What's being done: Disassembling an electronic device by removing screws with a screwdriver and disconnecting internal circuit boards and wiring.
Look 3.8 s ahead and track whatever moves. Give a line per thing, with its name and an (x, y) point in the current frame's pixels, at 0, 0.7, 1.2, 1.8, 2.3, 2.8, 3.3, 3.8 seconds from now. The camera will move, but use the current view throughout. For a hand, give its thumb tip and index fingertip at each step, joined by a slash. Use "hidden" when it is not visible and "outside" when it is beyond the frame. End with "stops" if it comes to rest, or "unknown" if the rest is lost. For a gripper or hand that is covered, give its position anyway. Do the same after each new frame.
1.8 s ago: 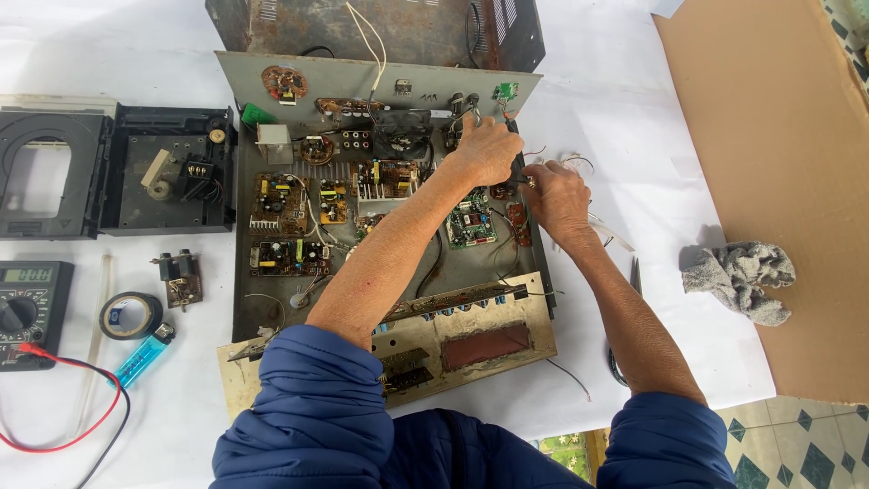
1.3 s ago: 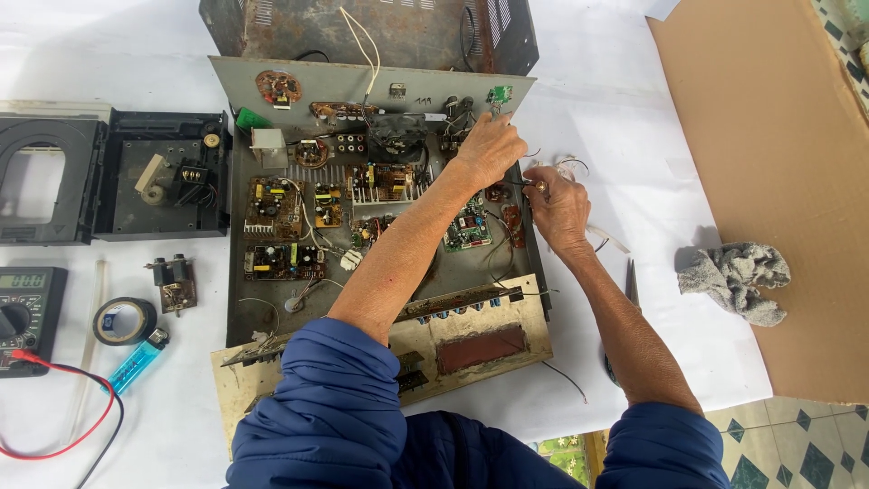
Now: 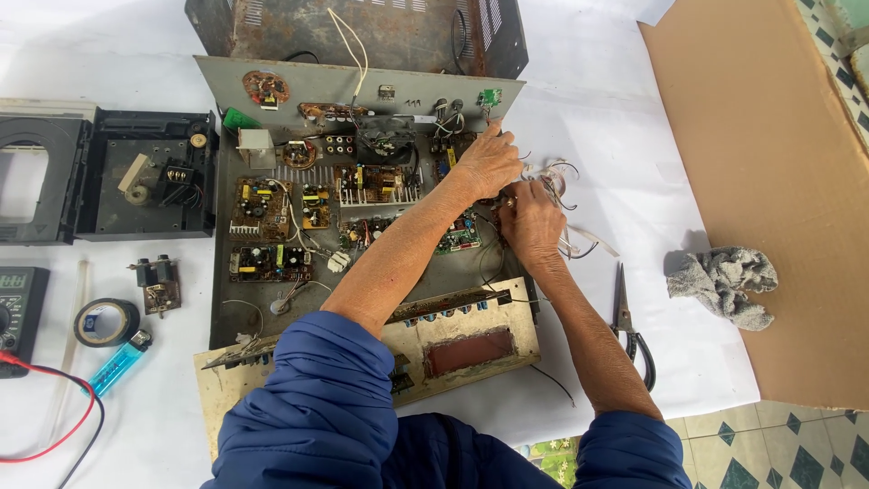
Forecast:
clear-handled tester screwdriver: (505, 198) hidden hidden hidden (520, 234) (516, 245) (533, 257) (569, 247)
left hand: (498, 182)/(501, 176) (499, 195)/(493, 192) (496, 194)/(490, 191) (497, 199)/(496, 190) (493, 202)/(494, 193) (492, 200)/(490, 193) (492, 199)/(493, 191) (492, 179)/(493, 179)
right hand: (510, 207)/(514, 196) (514, 236)/(512, 221) (516, 243)/(513, 222) (513, 242)/(511, 215) (521, 235)/(513, 212) (522, 254)/(512, 240) (532, 255)/(523, 239) (557, 245)/(553, 233)

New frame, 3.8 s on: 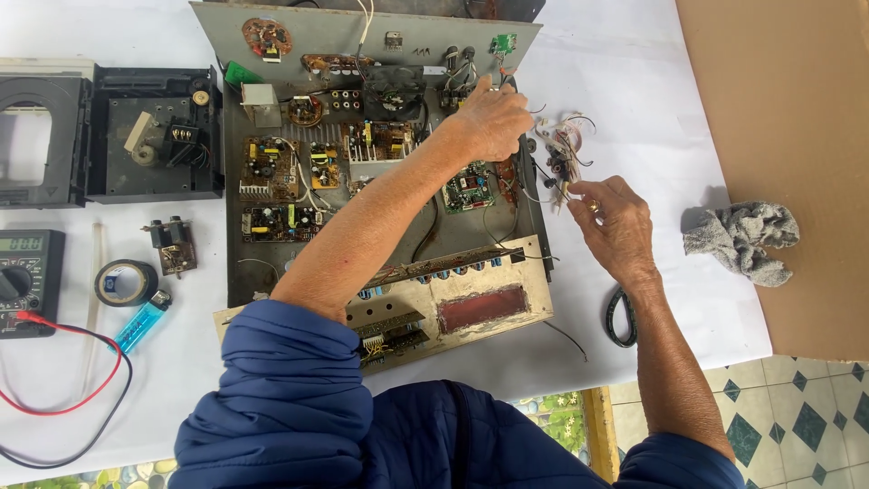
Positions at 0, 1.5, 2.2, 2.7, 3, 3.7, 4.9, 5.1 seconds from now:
clear-handled tester screwdriver: (587, 204) (542, 174) (548, 175) (555, 162) (535, 137) (505, 137) (425, 88) (431, 91)
left hand: (506, 135)/(507, 136) (335, 287)/(338, 245) (375, 311)/(378, 274) (390, 308)/(392, 271) (387, 309)/(392, 271) (390, 312)/(400, 269) (359, 220)/(354, 157) (353, 217)/(354, 160)
right hand: (574, 202)/(570, 190) (511, 164)/(522, 172) (528, 170)/(534, 164) (554, 150)/(569, 149) (536, 127)/(537, 129) (501, 128)/(504, 130) (420, 74)/(425, 83) (429, 84)/(430, 91)

